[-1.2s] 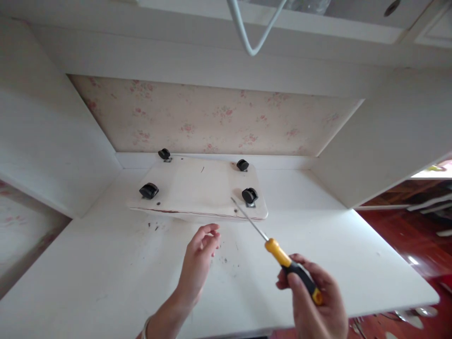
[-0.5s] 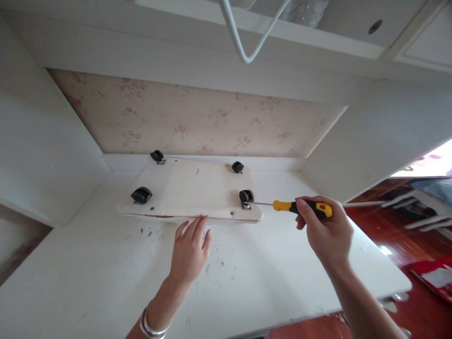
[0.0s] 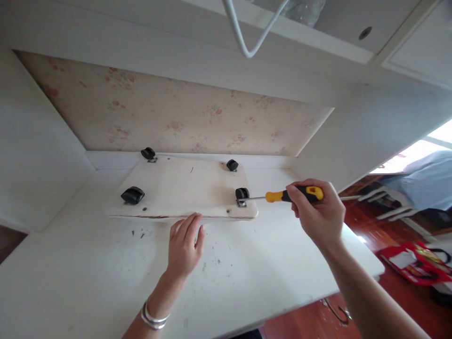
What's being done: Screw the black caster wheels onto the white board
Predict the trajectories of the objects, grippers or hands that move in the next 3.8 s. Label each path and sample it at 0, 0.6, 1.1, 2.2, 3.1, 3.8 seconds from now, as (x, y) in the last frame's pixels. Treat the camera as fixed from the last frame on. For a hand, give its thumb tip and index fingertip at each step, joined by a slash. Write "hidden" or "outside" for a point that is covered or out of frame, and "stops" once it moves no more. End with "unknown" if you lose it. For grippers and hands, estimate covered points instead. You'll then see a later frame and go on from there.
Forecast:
yellow and black screwdriver: (277, 197) (265, 192) (253, 188) (246, 187) (247, 186) (254, 186)
small metal screw: (241, 200) (240, 206) (241, 207) (242, 206) (243, 206) (253, 209)
left hand: (202, 229)/(204, 216) (201, 231)/(203, 218) (201, 231)/(204, 218) (200, 229)/(203, 217) (217, 223)/(213, 207) (265, 167)/(262, 166)
right hand: (291, 185)/(297, 185) (270, 180)/(276, 178) (252, 177)/(254, 166) (248, 173)/(240, 164) (247, 175)/(243, 160) (276, 197)/(275, 188)

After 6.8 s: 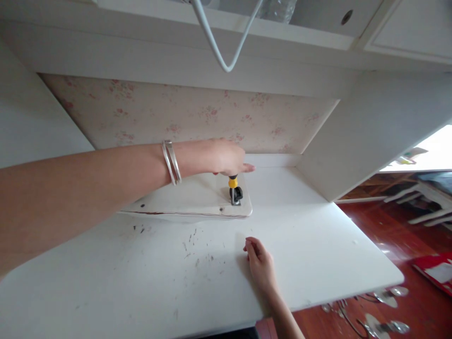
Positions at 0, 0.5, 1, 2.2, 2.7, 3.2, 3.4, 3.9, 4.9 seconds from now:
left hand: (255, 172)/(232, 173) (257, 168)/(237, 169) (251, 172)/(238, 171) (244, 177)/(244, 177) (242, 177)/(249, 178) (245, 179)/(255, 180) (252, 177)/(255, 167) (251, 174)/(251, 167) (245, 173)/(255, 173)

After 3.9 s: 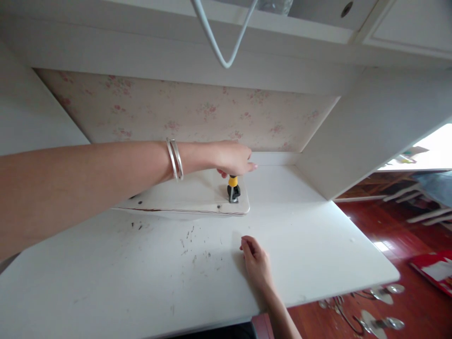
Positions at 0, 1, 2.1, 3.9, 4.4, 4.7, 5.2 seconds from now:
yellow and black screwdriver: (233, 182) (232, 183) (153, 225) hidden (203, 276) (205, 275) (200, 279)
small metal screw: (140, 227) (140, 227) hidden hidden hidden (159, 231) (164, 239)
left hand: (248, 171)/(248, 165) (242, 170)/(252, 171) (163, 223)/(181, 208) (138, 227)/(140, 229) (149, 229)/(151, 229) (160, 236)/(166, 233) (164, 243)/(171, 240)
right hand: (244, 242)/(240, 242) (244, 241)/(240, 242) (235, 252)/(231, 253) unknown

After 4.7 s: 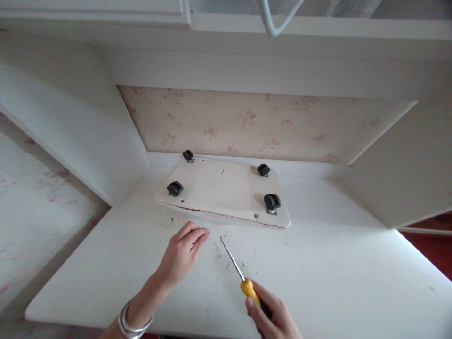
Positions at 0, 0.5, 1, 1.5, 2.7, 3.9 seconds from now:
yellow and black screwdriver: (247, 286) (242, 289) (248, 291) (254, 295) (272, 269) (299, 174)
small metal screw: (209, 233) (215, 242) (220, 246) (218, 260) (243, 221) hidden
left hand: (205, 237)/(210, 235) (209, 244)/(216, 242) (210, 247)/(220, 246) (208, 253)/(214, 265) (290, 288)/(314, 283) (303, 192)/(305, 182)
right hand: (246, 294)/(240, 291) (241, 297)/(238, 306) (248, 298)/(243, 302) (258, 307)/(252, 286) (285, 293)/(288, 274) (310, 304)/(297, 296)

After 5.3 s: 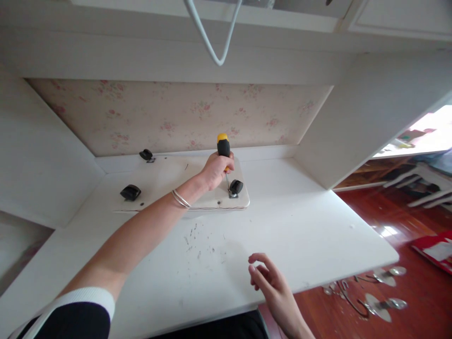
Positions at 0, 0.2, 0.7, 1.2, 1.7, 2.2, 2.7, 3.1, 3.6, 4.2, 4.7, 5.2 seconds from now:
left hand: (234, 169)/(227, 162) (235, 171)/(228, 164) (235, 173)/(228, 166) (238, 152)/(229, 154) (232, 158)/(233, 136) (233, 150)/(238, 147) (233, 158)/(244, 149) (237, 162)/(245, 154) (240, 151)/(240, 151) (240, 162)/(247, 151) (241, 149)/(238, 152) (241, 150)/(237, 150)
right hand: (252, 265)/(248, 264) (254, 266)/(251, 264) (252, 266)/(248, 263) (251, 265)/(248, 262) (248, 262)/(245, 261) (244, 261)/(243, 259) (244, 258)/(241, 259) (242, 258)/(240, 261) stops

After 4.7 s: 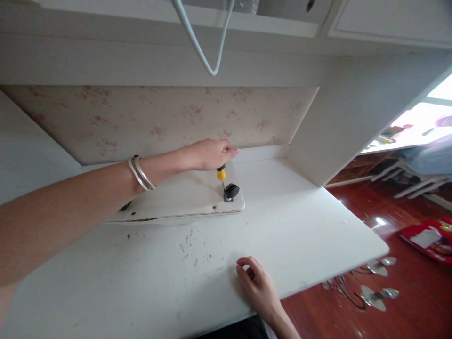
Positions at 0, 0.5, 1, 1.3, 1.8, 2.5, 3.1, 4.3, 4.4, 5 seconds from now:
yellow and black screwdriver: (221, 173) (220, 173) (220, 175) (219, 174) (220, 175) (221, 178) hidden (216, 179) (217, 179) (208, 182)
left hand: (233, 153)/(230, 155) (233, 154)/(229, 154) (231, 162)/(232, 160) (234, 157)/(224, 153) unknown
right hand: (239, 266)/(236, 269) (239, 266)/(236, 269) (239, 266)/(236, 269) (238, 266)/(236, 270) (238, 267)/(235, 270) (238, 268)/(235, 271) (238, 268)/(235, 272) (237, 270)/(235, 274) (237, 270)/(235, 274) (238, 270)/(229, 278)

